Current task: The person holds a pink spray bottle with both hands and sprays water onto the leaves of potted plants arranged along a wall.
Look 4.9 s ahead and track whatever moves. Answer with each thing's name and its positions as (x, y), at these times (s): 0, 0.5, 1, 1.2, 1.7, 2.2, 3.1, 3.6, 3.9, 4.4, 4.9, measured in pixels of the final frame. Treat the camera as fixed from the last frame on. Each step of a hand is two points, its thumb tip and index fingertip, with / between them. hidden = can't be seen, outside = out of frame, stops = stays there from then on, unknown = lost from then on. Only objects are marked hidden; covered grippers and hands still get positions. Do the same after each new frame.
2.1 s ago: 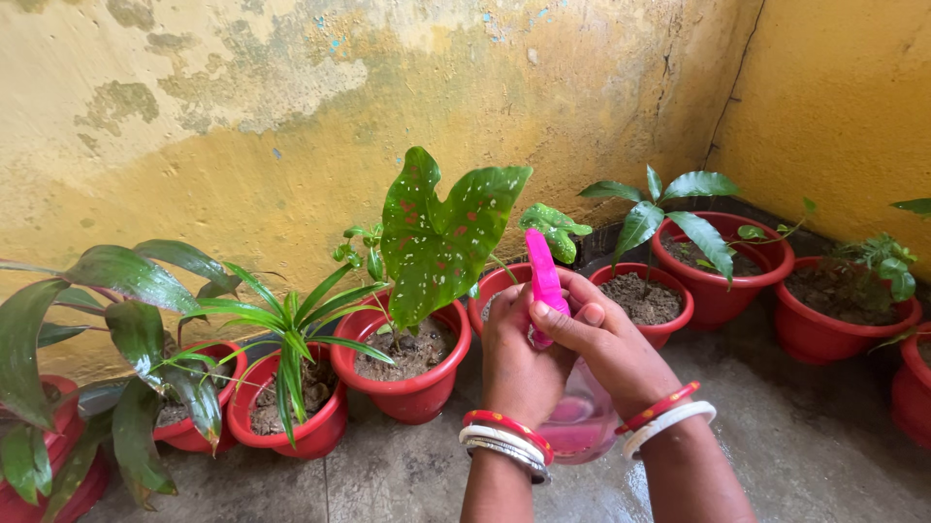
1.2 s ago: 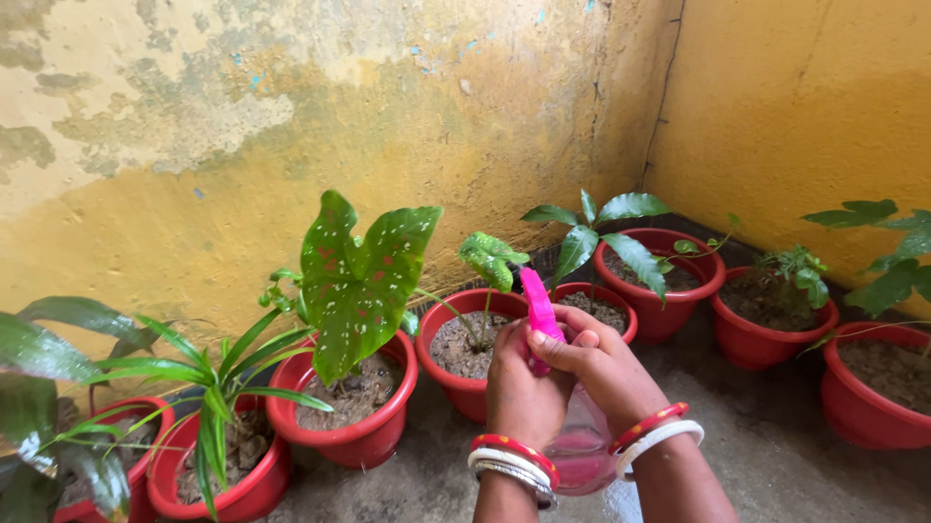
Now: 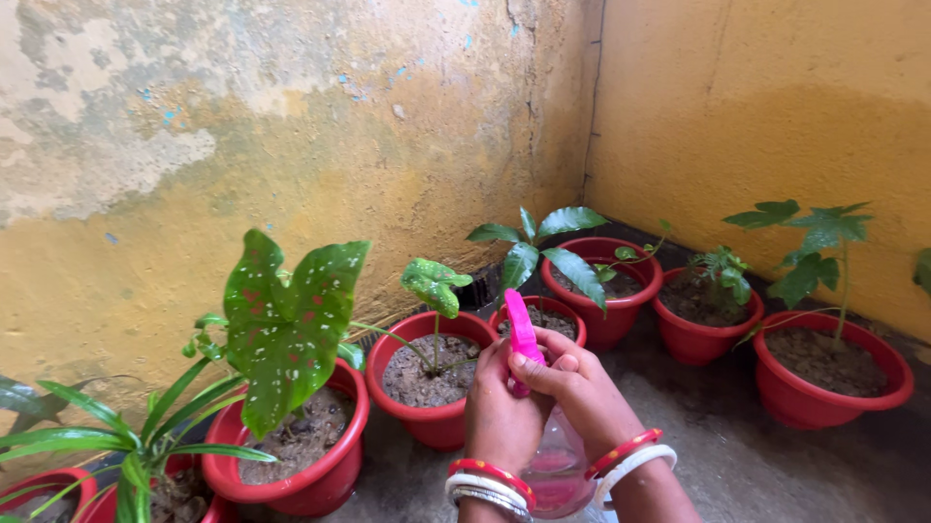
clear spray bottle with pink nozzle: (521, 388) (573, 385) (617, 383) (622, 384) (591, 379) (550, 380) (538, 381) (576, 381) (588, 384) (627, 383) (685, 391)
left hand: (573, 361)/(537, 347) (630, 361)/(593, 348) (677, 361)/(634, 345) (683, 361)/(637, 347) (649, 353)/(607, 343) (605, 357)/(568, 346) (590, 355)/(555, 345) (628, 352)/(598, 345) (642, 356)/(607, 347) (686, 359)/(646, 343) (749, 374)/(705, 351)
right hand: (516, 360)/(507, 332) (572, 360)/(561, 328) (616, 351)/(603, 333) (620, 355)/(605, 327) (591, 350)/(576, 326) (547, 349)/(536, 326) (536, 351)/(524, 326) (574, 348)/(563, 328) (587, 353)/(579, 331) (626, 352)/(612, 329) (684, 360)/(667, 337)

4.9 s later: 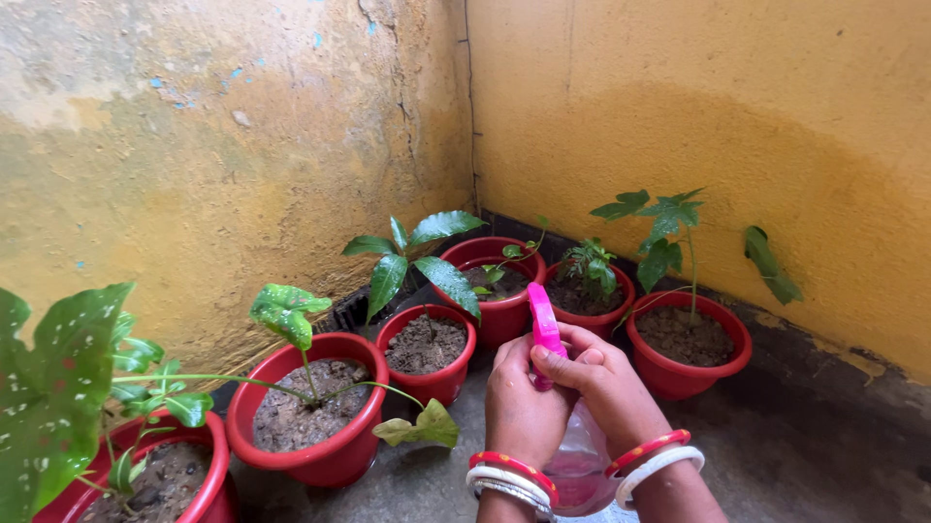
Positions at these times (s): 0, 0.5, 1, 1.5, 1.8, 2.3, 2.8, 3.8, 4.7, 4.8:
clear spray bottle with pink nozzle: (544, 381) (583, 373) (601, 367) (582, 357) (596, 361) (628, 363) (653, 368) (655, 368) (748, 367) (757, 366)
left hand: (593, 358)/(560, 339) (633, 348)/(594, 332) (658, 343)/(614, 324) (633, 335)/(599, 321) (649, 343)/(611, 324) (686, 345)/(645, 324) (711, 350)/(666, 334) (719, 349)/(670, 324) (838, 354)/(761, 330) (847, 353)/(769, 327)
right hand: (540, 350)/(531, 328) (581, 342)/(569, 325) (600, 334)/(588, 319) (582, 329)/(571, 314) (595, 331)/(587, 318) (629, 335)/(618, 322) (653, 341)/(642, 328) (654, 339)/(639, 320) (752, 337)/(732, 322) (759, 336)/(739, 320)

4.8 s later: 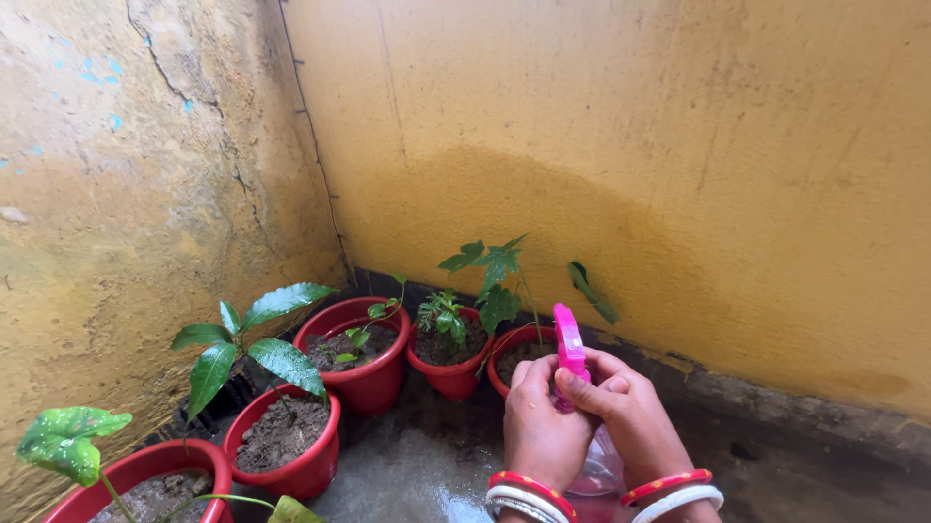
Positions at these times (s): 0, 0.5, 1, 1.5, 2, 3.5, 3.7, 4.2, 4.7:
clear spray bottle with pink nozzle: (566, 402) (552, 402) (524, 409) (492, 419) (451, 432) (299, 477) (284, 483) (270, 487) (256, 492)
left hand: (622, 383)/(573, 362) (609, 381)/(561, 357) (578, 386)/(538, 360) (543, 393)/(507, 370) (499, 404)/(464, 384) (345, 439)/(318, 424) (331, 442)/(305, 426) (318, 446)/(290, 429) (304, 447)/(273, 425)
right hand: (564, 373)/(557, 356) (552, 376)/(547, 352) (521, 382)/(517, 357) (488, 389)/(482, 364) (447, 403)/(447, 374) (288, 448)/(295, 410) (274, 454)/(281, 414) (259, 458)/(269, 418) (247, 462)/(257, 423)

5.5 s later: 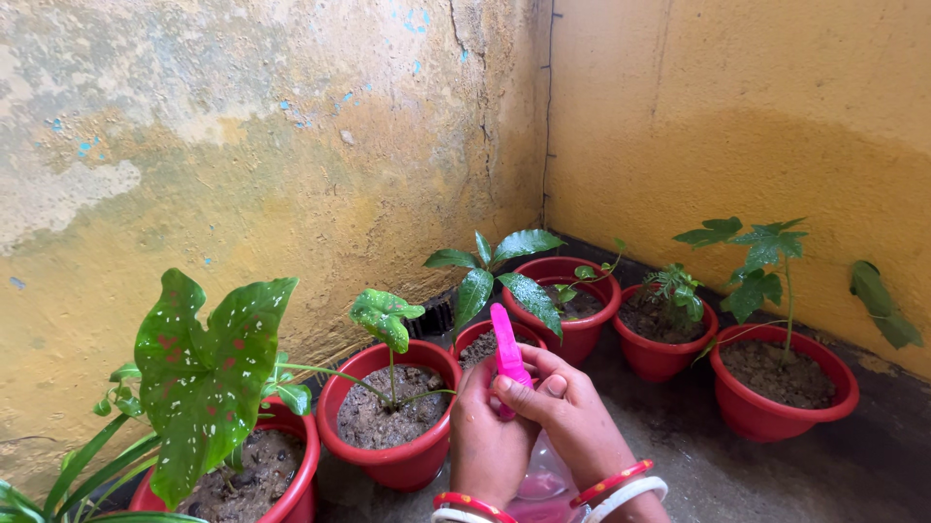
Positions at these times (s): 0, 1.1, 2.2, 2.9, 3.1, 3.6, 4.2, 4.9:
clear spray bottle with pink nozzle: (506, 410) (563, 403) (472, 433) (425, 450) (420, 450) (407, 453) (346, 481) (264, 502)
left hand: (562, 379)/(528, 362) (625, 377)/(569, 356) (525, 395)/(488, 380) (473, 409)/(442, 392) (466, 412)/(434, 389) (455, 416)/(426, 402) (392, 432)/(364, 416) (316, 442)/(285, 420)
right hand: (504, 383)/(496, 349) (560, 374)/(551, 350) (466, 402)/(456, 369) (418, 422)/(412, 386) (413, 421)/(412, 388) (399, 424)/(398, 390) (336, 446)/(339, 401) (251, 468)/(257, 423)

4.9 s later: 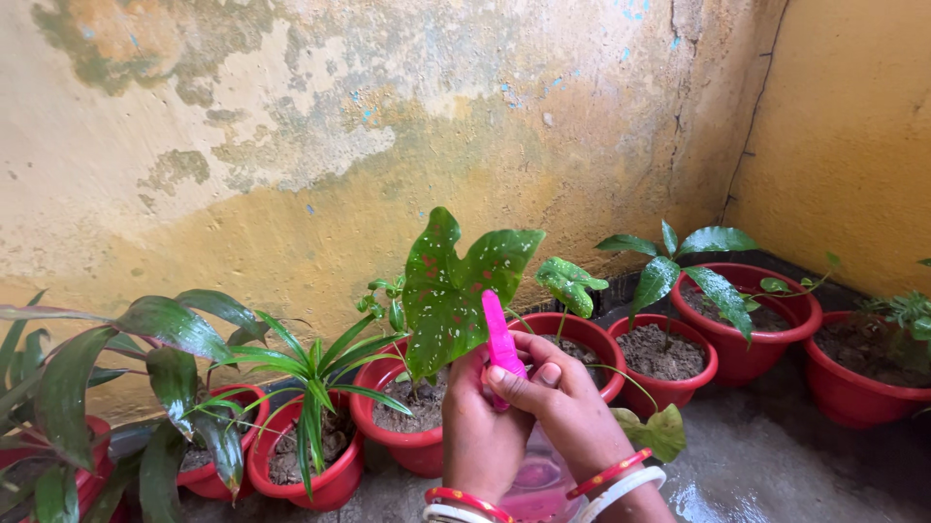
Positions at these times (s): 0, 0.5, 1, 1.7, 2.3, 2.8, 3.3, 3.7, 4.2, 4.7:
clear spray bottle with pink nozzle: (500, 401) (490, 412) (506, 416) (584, 410) (626, 410) (588, 410) (522, 416) (492, 428) (444, 441) (428, 449)
left hand: (554, 364)/(519, 343) (539, 375)/(508, 358) (560, 379)/(523, 359) (642, 380)/(601, 361) (685, 388)/(643, 368) (652, 378)/(603, 356) (577, 379)/(541, 357) (542, 388)/(507, 367) (490, 397)/(461, 383) (473, 409)/(446, 394)
right hand: (495, 371)/(489, 342) (484, 384)/(478, 355) (500, 390)/(493, 361) (581, 382)/(573, 353) (621, 380)/(610, 356) (583, 381)/(572, 348) (515, 387)/(506, 355) (484, 401)/(476, 367) (435, 415)/(432, 377) (421, 424)/(419, 389)

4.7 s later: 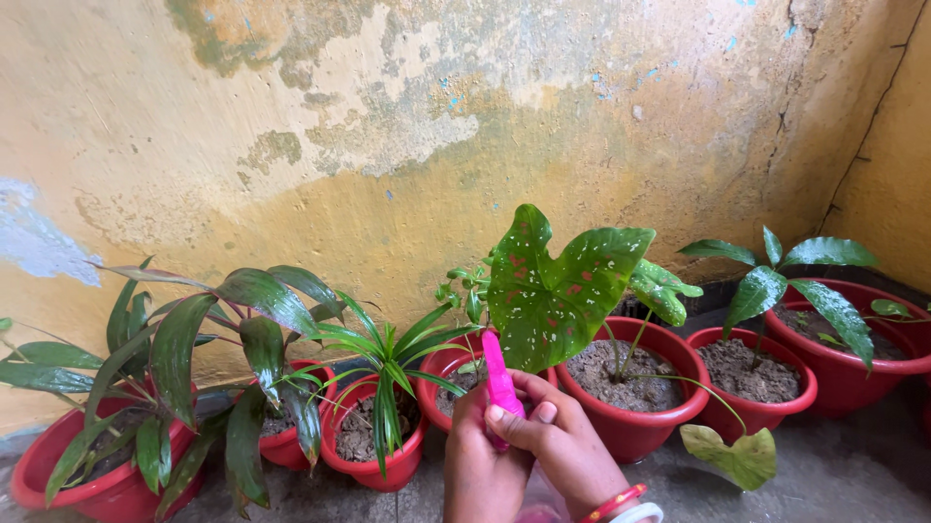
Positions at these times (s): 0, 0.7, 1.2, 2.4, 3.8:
clear spray bottle with pink nozzle: (500, 440) (528, 437) (516, 439) (529, 446) (597, 446)
left hand: (550, 406)/(520, 387) (576, 404)/(548, 391) (562, 404)/(532, 386) (577, 413)/(542, 387) (647, 420)/(611, 402)
right hand: (495, 415)/(490, 379) (525, 410)/(518, 381) (510, 412)/(504, 379) (522, 419)/(516, 389) (589, 416)/(580, 392)

